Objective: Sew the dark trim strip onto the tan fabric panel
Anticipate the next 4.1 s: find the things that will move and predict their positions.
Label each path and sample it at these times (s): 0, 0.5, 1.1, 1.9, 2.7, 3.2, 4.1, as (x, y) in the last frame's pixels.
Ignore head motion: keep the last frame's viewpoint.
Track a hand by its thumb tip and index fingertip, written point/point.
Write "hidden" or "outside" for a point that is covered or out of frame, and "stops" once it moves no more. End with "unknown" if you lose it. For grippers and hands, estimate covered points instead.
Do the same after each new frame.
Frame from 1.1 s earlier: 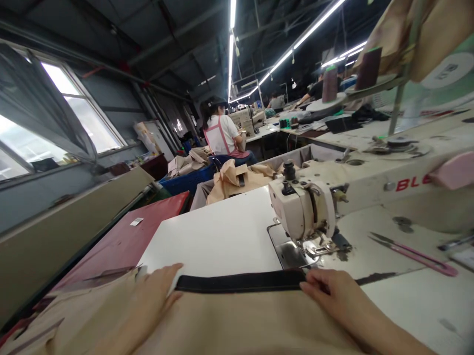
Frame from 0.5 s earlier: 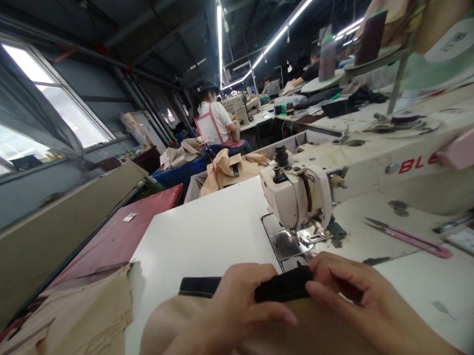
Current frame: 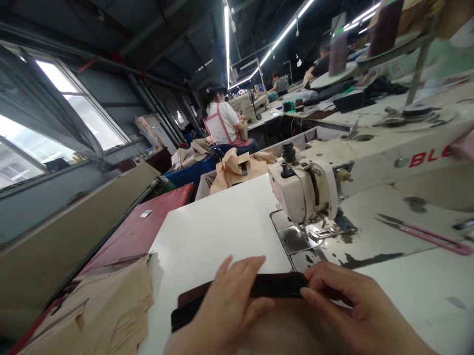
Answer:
tan fabric panel with dark trim strip: (278, 323) (304, 323) (308, 329) (308, 339) (284, 293) (287, 281) (289, 278)
left hand: (265, 306)/(264, 272) (301, 285)/(294, 300) (304, 289)/(299, 313) (302, 293)/(296, 303) (305, 248)/(304, 250) (299, 238)/(300, 239) (269, 268)/(267, 241)
right hand: (308, 286)/(323, 311) (314, 286)/(321, 308) (316, 297)/(312, 299) (318, 309)/(314, 301) (336, 264)/(316, 267) (327, 247)/(313, 251) (344, 260)/(324, 258)

